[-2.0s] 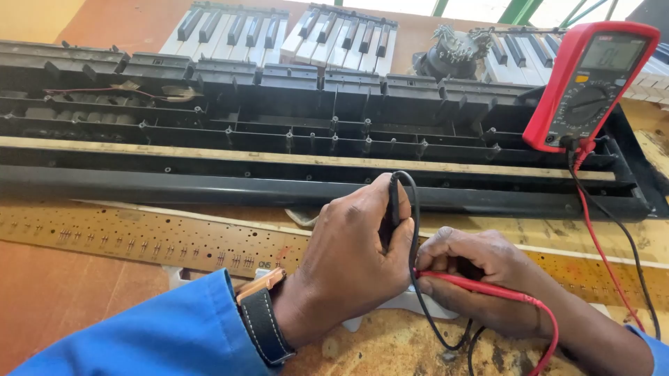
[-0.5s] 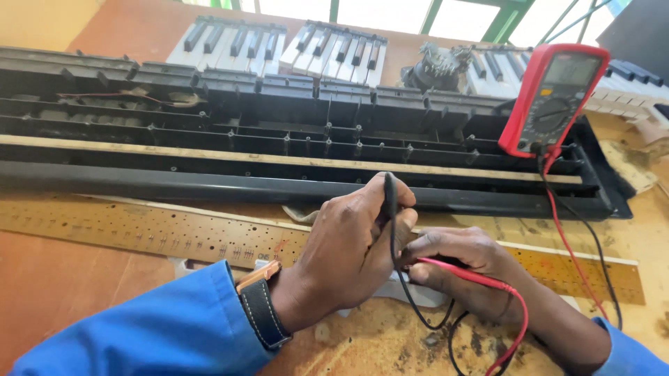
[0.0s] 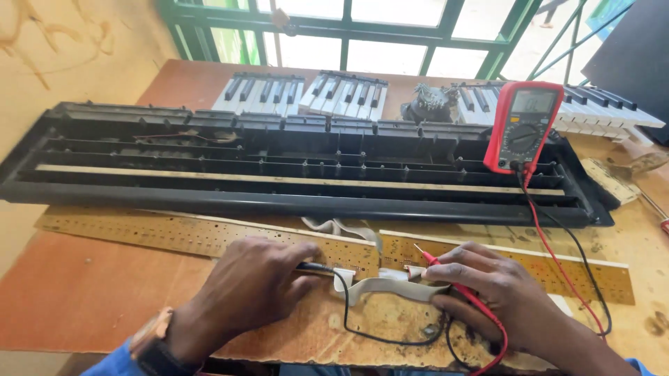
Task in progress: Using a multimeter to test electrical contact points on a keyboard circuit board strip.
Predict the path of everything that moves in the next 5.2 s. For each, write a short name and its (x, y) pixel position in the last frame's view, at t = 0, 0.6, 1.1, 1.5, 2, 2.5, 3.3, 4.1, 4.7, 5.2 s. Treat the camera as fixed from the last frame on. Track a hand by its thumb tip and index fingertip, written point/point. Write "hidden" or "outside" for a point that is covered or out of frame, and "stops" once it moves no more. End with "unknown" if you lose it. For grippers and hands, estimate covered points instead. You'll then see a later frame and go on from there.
black multimeter probe: (311, 268) (400, 285) (397, 276) (392, 263) (397, 257) (394, 257) (375, 242) (409, 255) (406, 256) (402, 267)
red multimeter probe: (450, 277) (527, 279) (456, 266) (459, 254) (454, 257) (451, 264) (447, 285) (455, 290) (474, 272) (453, 273)
long circuit board strip: (209, 236) (259, 267) (262, 260) (259, 244) (244, 230) (241, 250) (257, 241) (268, 242) (262, 247) (260, 252)
wide beige ribbon cable: (392, 287) (474, 283) (437, 267) (433, 251) (438, 257) (440, 270) (422, 281) (427, 281) (425, 276) (500, 274)
left hand: (317, 281)/(318, 257) (381, 277)/(381, 294) (391, 275)/(391, 282) (398, 267)/(385, 264) (392, 270)/(376, 258) (378, 263)/(377, 259) (386, 241)/(382, 254) (407, 271)/(408, 231) (405, 258)/(403, 230) (410, 248)/(399, 244)
right hand: (432, 302)/(423, 276) (517, 289)/(496, 277) (431, 272)/(428, 260) (433, 255)/(429, 265) (429, 268)/(426, 265) (433, 278)/(425, 261) (414, 316)/(430, 287) (424, 291)/(433, 285) (422, 279)/(440, 266) (402, 270)/(435, 265)

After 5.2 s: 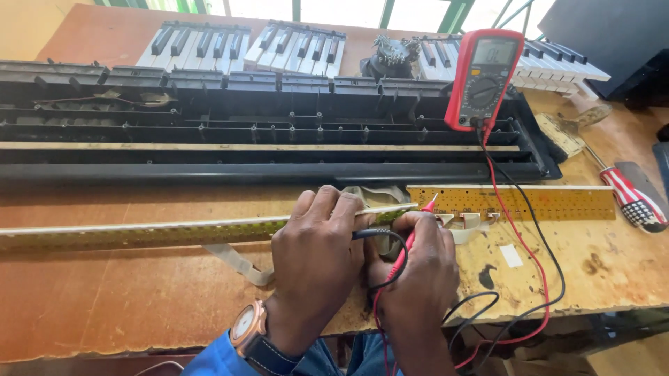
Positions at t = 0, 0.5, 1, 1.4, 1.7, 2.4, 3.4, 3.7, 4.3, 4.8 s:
black multimeter probe: (363, 234) (365, 236) (364, 236) (372, 219) (375, 219) (369, 216) (343, 208) (341, 210) (344, 215) (351, 218)
red multimeter probe: (415, 235) (415, 240) (407, 241) (397, 232) (397, 222) (406, 235) (469, 228) (472, 224) (504, 221) (499, 214)
long circuit board strip: (204, 232) (194, 232) (201, 231) (200, 236) (197, 239) (181, 224) (192, 218) (205, 216) (196, 219) (196, 223)
short circuit board strip: (512, 203) (512, 203) (512, 203) (512, 203) (512, 203) (512, 203) (512, 203) (512, 203) (540, 200) (550, 201)
wide beige ribbon cable: (460, 232) (448, 232) (446, 230) (438, 226) (430, 221) (363, 230) (425, 227) (431, 224) (463, 223) (463, 203)
left hand: (370, 214)/(358, 211) (360, 218)/(352, 214) (356, 219)/(356, 213) (355, 214)/(351, 224) (356, 209)/(352, 222) (359, 202)/(349, 207) (361, 198)/(336, 199) (346, 210)/(336, 191) (359, 206)/(340, 201) (365, 220)/(345, 214)
right hand: (364, 236)/(397, 228) (370, 237)/(399, 236) (368, 234)/(396, 230) (377, 224)/(393, 219) (384, 216)/(393, 220) (372, 241)/(385, 231) (416, 260)/(438, 218) (431, 242)/(456, 232) (489, 236)/(489, 235) (498, 233)/(490, 225)

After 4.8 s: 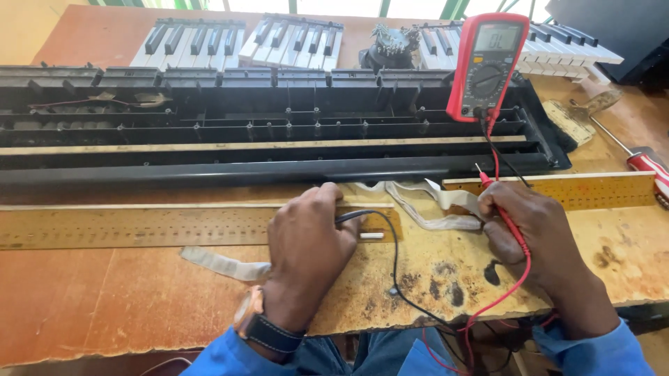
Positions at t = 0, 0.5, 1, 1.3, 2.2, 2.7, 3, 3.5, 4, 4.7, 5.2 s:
black multimeter probe: (347, 216) (276, 220) (271, 257) (270, 263) (300, 209) (300, 222) (298, 227) (301, 228) (302, 229) stops
red multimeter probe: (500, 209) (523, 202) (405, 229) (383, 230) (357, 257) (367, 267) (359, 275) stops
long circuit board strip: (188, 226) (211, 232) (206, 231) (208, 231) (193, 261) (187, 291) stops
short circuit board strip: (554, 193) (537, 191) stops
short white ribbon cable: (228, 266) (228, 266) (288, 276) (300, 281) (266, 306) (262, 329) stops
left hand: (361, 218)/(341, 212) (301, 209)/(309, 218) (305, 289)/(282, 267) (312, 262)/(296, 287) (312, 244)/(303, 212) (313, 271)/(289, 235) (309, 262)/(295, 234) (306, 261)/(296, 234) (306, 261)/(296, 235) stops
right hand: (499, 229)/(490, 220) (482, 214)/(494, 207) (374, 247)/(386, 241) (352, 246)/(362, 242) (320, 251)/(344, 255) (325, 266)/(351, 266) (322, 269)/(347, 264) (323, 274)/(350, 266) stops

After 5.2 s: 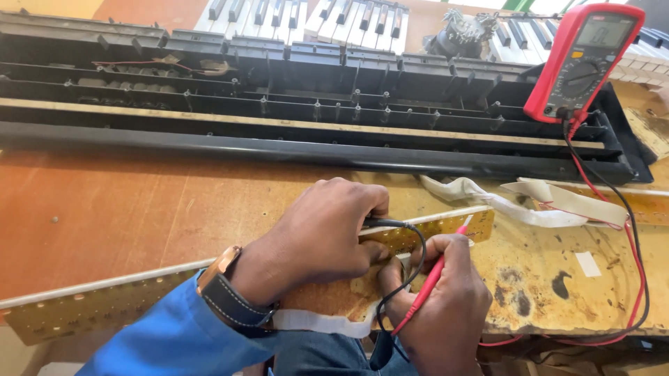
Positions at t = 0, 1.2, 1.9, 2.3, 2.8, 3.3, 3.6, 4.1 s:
red multimeter probe: (435, 275) (436, 271) (433, 272) (434, 271) (433, 274) (447, 283) (425, 281) (424, 279)
left hand: (381, 254)/(372, 227) (378, 245)/(368, 223) (377, 247)/(368, 229) (377, 246)/(369, 230) (378, 248)/(369, 231) (380, 240)/(368, 220) (378, 240)/(367, 218) (375, 239)/(359, 231)
right hand: (393, 266)/(422, 261) (390, 257)/(425, 263) (391, 260)/(426, 262) (398, 260)/(428, 263) (394, 259)/(427, 263) (398, 261)/(427, 269) (389, 267)/(409, 264) (394, 267)/(414, 277)

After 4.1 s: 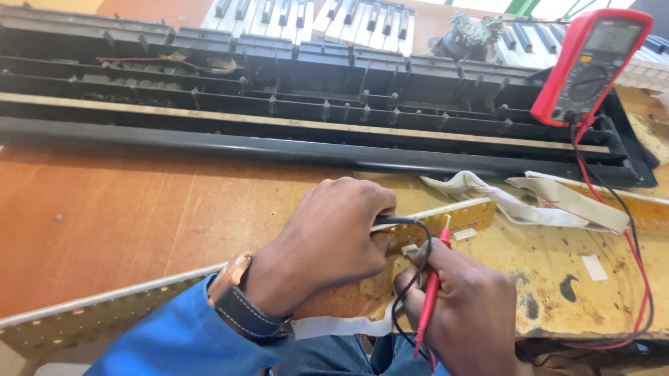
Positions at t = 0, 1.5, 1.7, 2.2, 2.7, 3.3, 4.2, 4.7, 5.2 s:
black multimeter probe: (387, 219) (384, 211) (384, 216) (388, 216) (375, 200) (374, 198) (382, 207) (371, 212) (398, 245)
red multimeter probe: (433, 282) (454, 287) (471, 290) (466, 294) (441, 316) (578, 271) (537, 102) (501, 198) (556, 175)
long circuit board strip: (246, 274) (258, 270) (251, 270) (256, 273) (244, 268) (237, 264) (256, 249) (290, 233) (332, 227)
short white ribbon cable: (350, 326) (379, 341) (419, 348) (419, 341) (430, 331) (447, 317) (430, 103) stops
left hand: (384, 241)/(367, 233) (396, 231)/(367, 222) (400, 244)/(368, 229) (398, 237)/(369, 229) (384, 218)/(355, 210) (385, 211)/(347, 214) (383, 206)/(360, 217) (414, 174)/(405, 183) (452, 240)/(453, 219)
right hand: (403, 269)/(422, 280) (422, 245)/(445, 278) (423, 250)/(454, 281) (426, 254)/(455, 287) (401, 281)/(427, 322) (504, 217)/(540, 260) (497, 83)/(519, 83) (500, 182)/(436, 179) (551, 144)/(479, 162)

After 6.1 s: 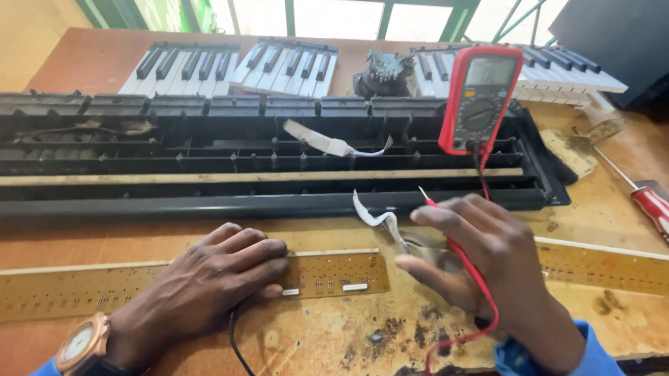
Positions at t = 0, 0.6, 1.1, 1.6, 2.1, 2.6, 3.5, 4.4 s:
black multimeter probe: (234, 311) (322, 297) (271, 285) (310, 243) (323, 231) stops
red multimeter probe: (453, 242) (532, 279) (484, 285) (422, 271) (431, 257) (426, 270) (429, 273) (426, 257)
short circuit board strip: (591, 263) (598, 270) (554, 242) stops
left hand: (284, 295)/(286, 269) (371, 276)/(372, 259) (315, 249)/(337, 244) (343, 248)/(345, 245) (346, 244)/(349, 239) (346, 251)/(351, 246) (344, 249)/(348, 248) (348, 241)/(346, 242)
right hand: (392, 263)/(418, 222) (511, 272)/(497, 247) (465, 276)/(445, 243) (397, 265)/(390, 285) (391, 255)/(386, 249) (390, 271)/(388, 263) (391, 271)/(388, 267) (383, 264)/(391, 265)

